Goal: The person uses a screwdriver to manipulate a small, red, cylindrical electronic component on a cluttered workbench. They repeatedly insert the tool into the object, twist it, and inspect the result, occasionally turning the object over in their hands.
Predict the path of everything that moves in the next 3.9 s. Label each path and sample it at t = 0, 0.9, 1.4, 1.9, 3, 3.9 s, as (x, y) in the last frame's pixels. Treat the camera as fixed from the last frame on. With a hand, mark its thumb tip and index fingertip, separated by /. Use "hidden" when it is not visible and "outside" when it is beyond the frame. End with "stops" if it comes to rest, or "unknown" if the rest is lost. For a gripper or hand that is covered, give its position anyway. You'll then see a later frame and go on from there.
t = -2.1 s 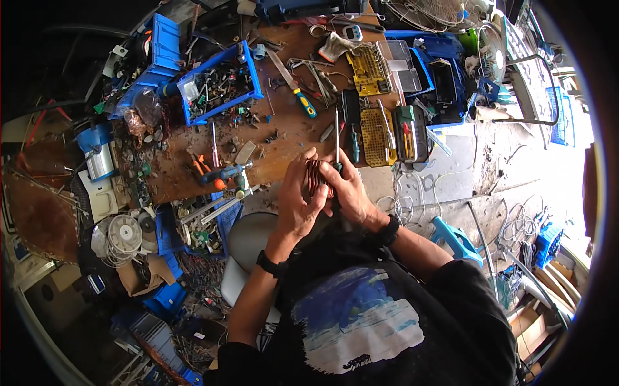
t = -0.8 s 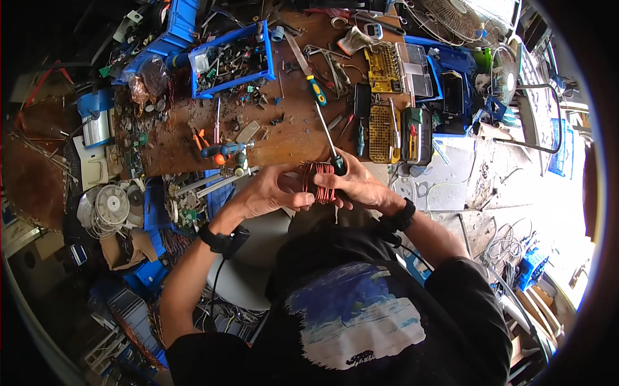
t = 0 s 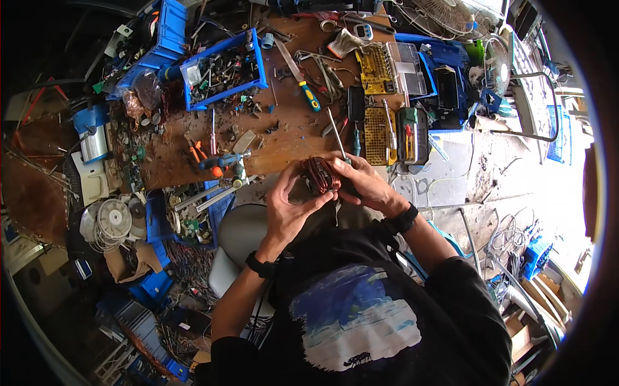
copper wire coil component: (320, 177) (321, 185) (313, 184) (311, 177) (321, 175) (293, 178)
green-handled screwdriver: (343, 154) (353, 156) (356, 151) (357, 154) (358, 153) (353, 165)
left hand: (330, 194)/(313, 164) (328, 213)/(304, 161) (325, 209)/(295, 165) (328, 197)/(296, 163) (332, 194)/(306, 150) (271, 167)/(307, 157)
right hand: (333, 166)/(317, 168) (332, 209)/(325, 160) (332, 199)/(325, 171) (326, 198)/(333, 172) (337, 179)/(333, 174) (354, 180)/(346, 176)

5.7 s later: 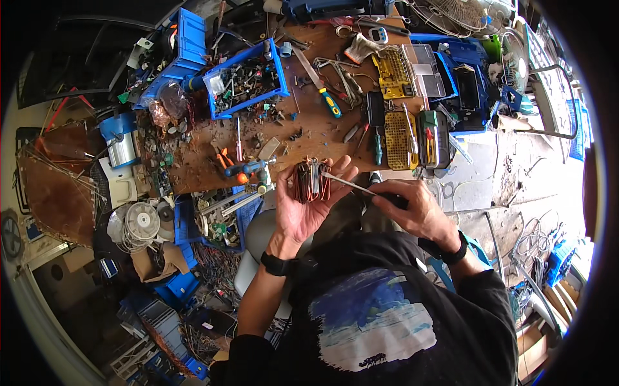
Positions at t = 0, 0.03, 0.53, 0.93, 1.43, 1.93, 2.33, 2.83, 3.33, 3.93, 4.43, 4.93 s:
copper wire coil component: (311, 180) (311, 181) (310, 179) (306, 172) (309, 172) (302, 168) (307, 175) (302, 168) (337, 177) (339, 171) (343, 189) (337, 184)
green-handled screwdriver: (368, 192) (368, 192) (371, 192) (367, 195) (360, 202) (346, 195) (358, 197) (386, 176) (381, 144) (378, 160) (379, 154) (365, 177)
left hand: (288, 162)/(331, 158) (288, 162)/(331, 159) (282, 160)/(325, 158) (291, 158)/(317, 153) (290, 159)/(320, 157) (280, 163)/(303, 153) (294, 165)/(314, 162) (315, 171)/(301, 148) (352, 189)/(331, 153) (340, 194)/(321, 155) (342, 210)/(315, 166) (341, 196)/(326, 166)
right hand: (378, 202)/(375, 191) (376, 203)/(373, 192) (378, 206)/(375, 193) (376, 209)/(372, 197) (368, 212)/(365, 199) (351, 201)/(345, 205) (366, 196)/(360, 214) (392, 193)/(394, 187) (352, 187)/(356, 151) (363, 178)/(370, 164) (355, 187)/(368, 167) (349, 187)/(361, 179)

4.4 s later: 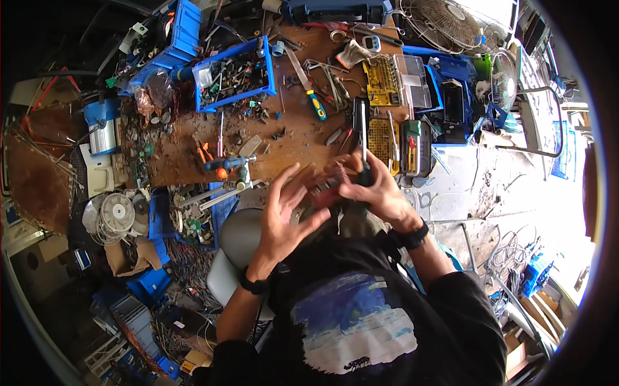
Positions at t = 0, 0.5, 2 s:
copper wire coil component: (326, 187) (320, 182) (312, 162)
green-handled screwdriver: (365, 154) (349, 177) (338, 167)
left hand: (324, 208)/(299, 162) (322, 194)/(309, 164) (317, 168)/(302, 160)
right hand: (339, 185)/(352, 168) (332, 186)/(344, 179) (343, 176)/(342, 165)

